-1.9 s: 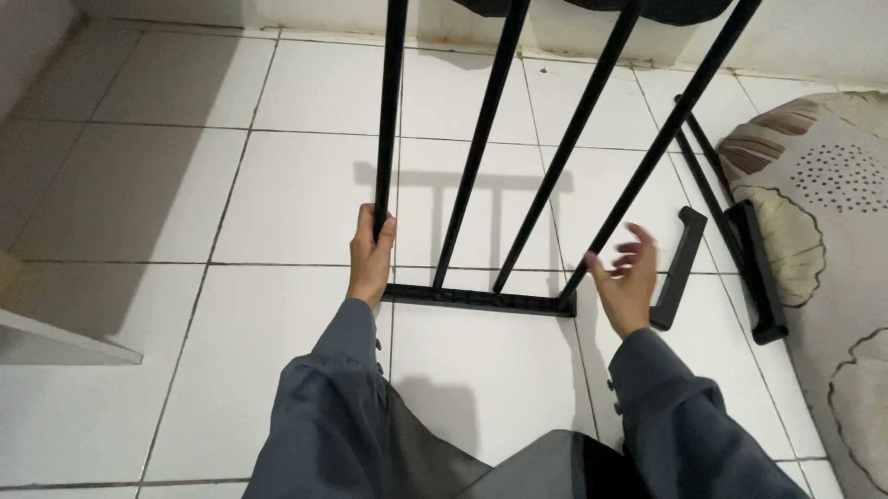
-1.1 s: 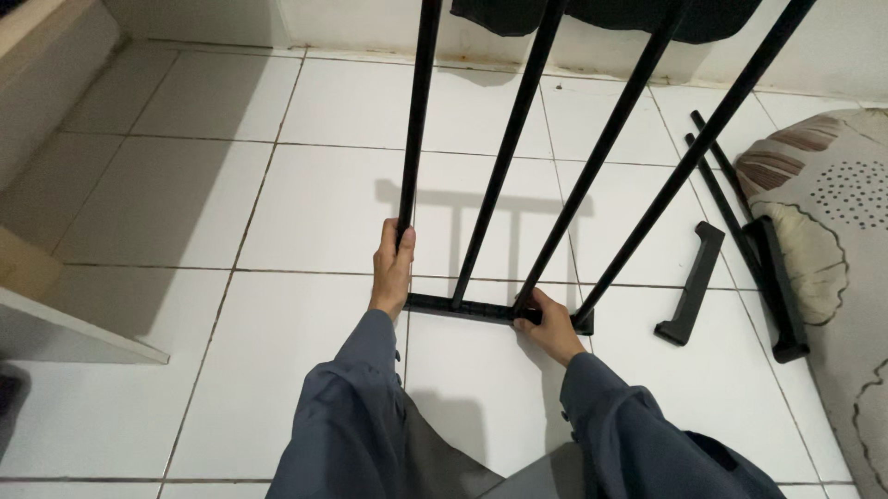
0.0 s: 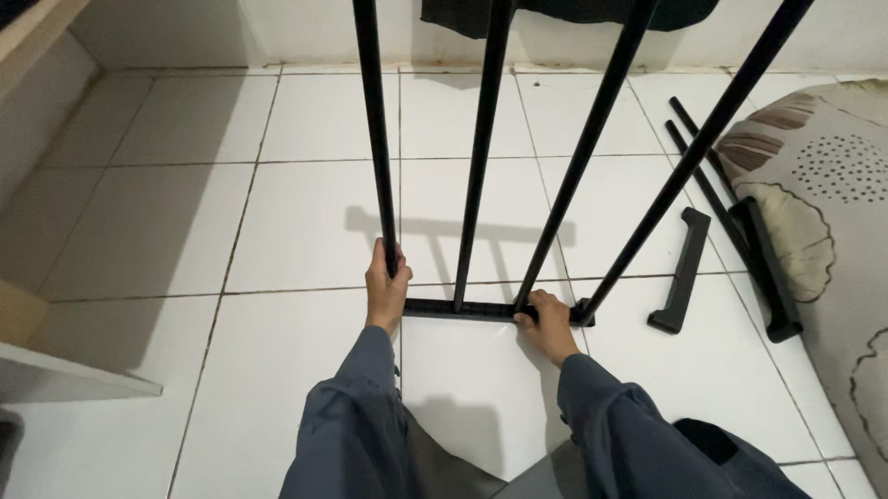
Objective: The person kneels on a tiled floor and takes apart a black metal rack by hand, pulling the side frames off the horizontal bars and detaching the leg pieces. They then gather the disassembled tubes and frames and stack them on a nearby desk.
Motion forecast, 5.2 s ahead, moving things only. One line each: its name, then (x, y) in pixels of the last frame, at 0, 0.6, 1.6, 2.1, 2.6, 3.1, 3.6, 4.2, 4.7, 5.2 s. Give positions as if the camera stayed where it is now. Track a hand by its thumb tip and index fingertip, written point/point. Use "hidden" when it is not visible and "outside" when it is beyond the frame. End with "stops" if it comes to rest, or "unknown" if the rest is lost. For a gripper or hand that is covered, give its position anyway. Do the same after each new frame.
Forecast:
black four-bar rack panel: (534, 152) (542, 162) (541, 165) (537, 165) (533, 170) (540, 171) (540, 177) (549, 175) (552, 179) (535, 173)
left hand: (407, 264)/(404, 256) (398, 264)/(403, 255) (396, 266)/(401, 258) (390, 265)/(396, 258) (389, 266)/(395, 259) (388, 251)/(397, 262) stops
right hand: (519, 317)/(524, 306) (513, 324)/(516, 314) (517, 316)/(520, 308) (514, 319)/(518, 311) (494, 294)/(516, 283) (449, 314)/(450, 302) (446, 328)/(451, 313) (449, 327)/(455, 313) (447, 325)/(451, 311) (473, 307)/(475, 293)

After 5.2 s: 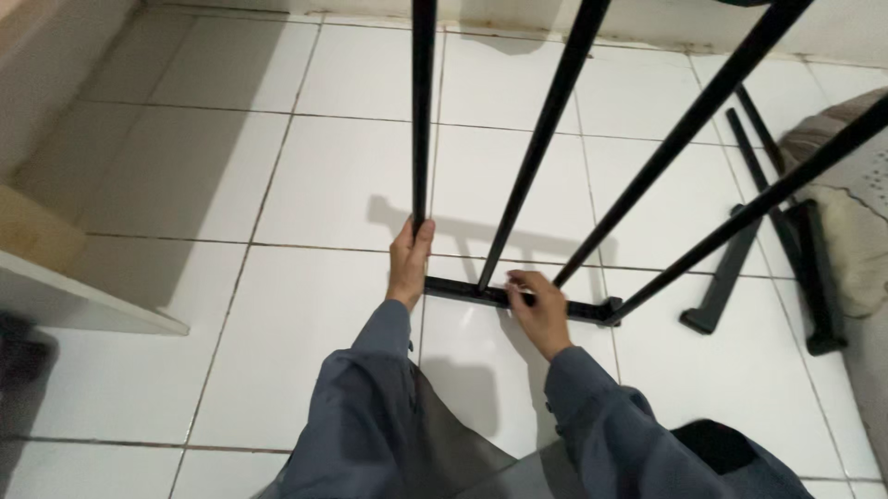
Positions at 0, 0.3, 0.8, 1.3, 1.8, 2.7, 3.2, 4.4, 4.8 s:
black four-bar rack panel: (597, 152) (594, 156) (582, 149) (581, 153) (583, 157) (565, 167) (567, 166) (575, 163) (562, 167)
left hand: (431, 221)/(438, 224) (431, 218)/(438, 222) (432, 220)/(437, 238) (430, 225)/(435, 240) (429, 226)/(431, 238) stops
right hand: (511, 287)/(514, 273) (734, 264)/(771, 283) (609, 308)/(609, 288) (606, 303)/(603, 290) (602, 307)/(606, 295) (602, 307)/(602, 297) (603, 305)/(602, 293) (601, 297)/(602, 285) (604, 295)/(606, 284)

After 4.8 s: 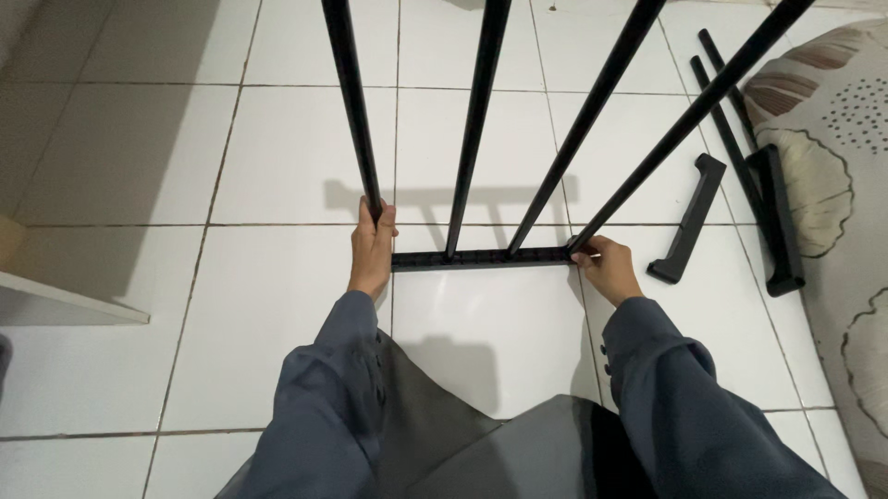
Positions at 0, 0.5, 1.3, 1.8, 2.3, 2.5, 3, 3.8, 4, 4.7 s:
black four-bar rack panel: (527, 128) (542, 129) (544, 122) (542, 131) (547, 125) (554, 122) (554, 115) (563, 125) (569, 124) (570, 118)
left hand: (390, 204)/(392, 214) (395, 205)/(395, 210) (397, 204)/(399, 214) (396, 205)/(398, 216) (395, 206)/(395, 202) (399, 206)/(399, 205) (404, 209)/(404, 212) (401, 246)/(400, 227) (395, 260)/(396, 249) (388, 261)/(390, 252)
right hand: (576, 256)/(577, 245) (564, 255)/(573, 252) (511, 266)/(515, 253) (513, 266)/(516, 253) (509, 258)/(515, 249) (508, 257)/(516, 248) (452, 263)/(461, 242) (456, 258)/(460, 244) stops

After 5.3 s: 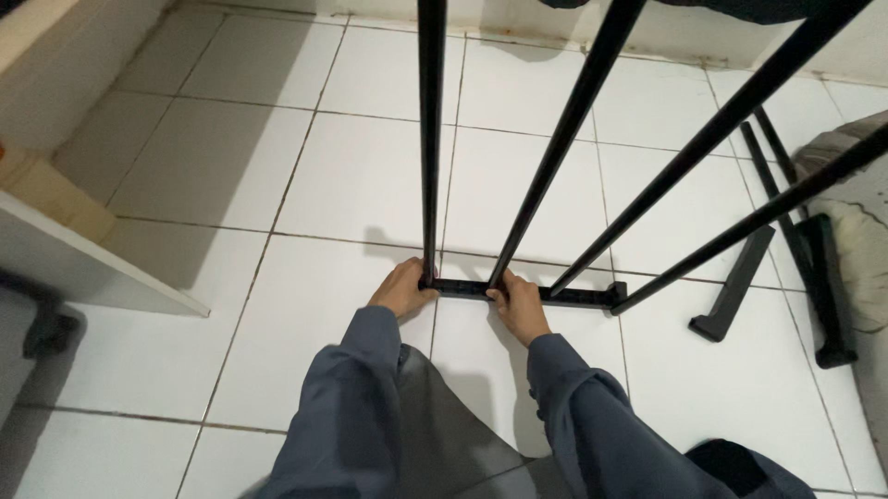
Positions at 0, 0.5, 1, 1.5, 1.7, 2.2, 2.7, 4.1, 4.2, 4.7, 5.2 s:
black four-bar rack panel: (617, 155) (599, 153) (597, 159) (589, 158) (594, 157) (588, 164) (574, 159) (575, 160) (575, 161) (573, 162) (573, 140)
left hand: (437, 286)/(429, 271) (438, 255)/(437, 261) (439, 257)/(436, 263) (439, 258)/(436, 265) (439, 259)/(437, 263) (440, 260)/(436, 267) (436, 262)/(433, 270) (440, 253)/(434, 260) (439, 254)/(434, 260) (438, 254)/(434, 260) (440, 219)/(425, 206)
right hand: (490, 292)/(497, 281) (558, 301)/(571, 294) (552, 291)/(556, 285) (610, 312)/(629, 296) (611, 300)/(612, 280) (606, 294)/(606, 281) (601, 293)/(602, 279) (612, 297)/(606, 286) stops

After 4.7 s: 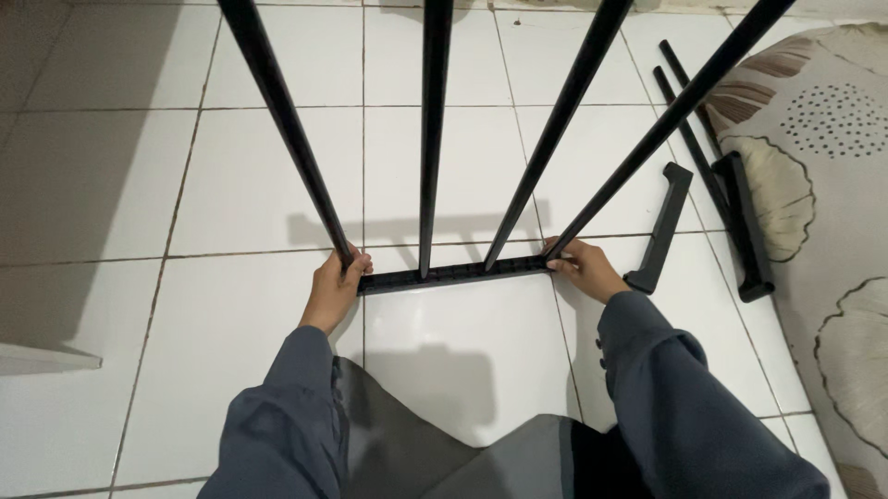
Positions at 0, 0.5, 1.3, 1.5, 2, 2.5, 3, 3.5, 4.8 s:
black four-bar rack panel: (493, 136) (488, 113) (504, 93) (522, 91) (505, 85) (515, 61) (535, 91) (508, 84) (507, 91)
left hand: (366, 257)/(363, 264) (356, 223)/(338, 210) (354, 203)/(354, 200) (356, 205)/(355, 203) (357, 201)/(359, 209) (371, 207)/(369, 234) (396, 250)/(381, 235) (395, 268)/(390, 237) (397, 249)/(385, 228)
right hand: (552, 263)/(546, 248) (551, 262)/(548, 251) (560, 253)/(568, 253) (449, 256)/(458, 203) (406, 166)/(416, 198) (408, 159)/(423, 190) (319, 197)/(380, 122) (338, 25)/(375, 84) (396, 160)/(399, 191)

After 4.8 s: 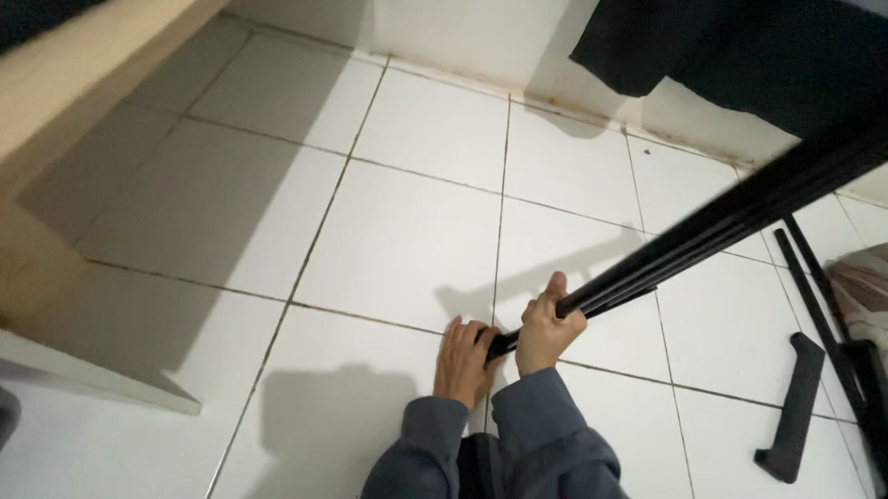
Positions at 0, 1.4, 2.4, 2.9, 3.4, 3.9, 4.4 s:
black four-bar rack panel: (680, 252) (703, 224) (718, 220) (699, 237) (622, 193) (623, 205) (641, 210)
left hand: (504, 360)/(497, 335) (505, 365)/(491, 353) (494, 363)/(485, 342) (489, 365)/(476, 349) (437, 340)/(435, 306) (495, 354)/(487, 327) (494, 353)/(485, 329)
right hand: (549, 280)/(540, 309) (591, 254)/(593, 290) (675, 197)/(653, 244) (666, 250)/(681, 239) (746, 223)/(724, 219) (740, 221)/(722, 263) (731, 206)/(710, 255)

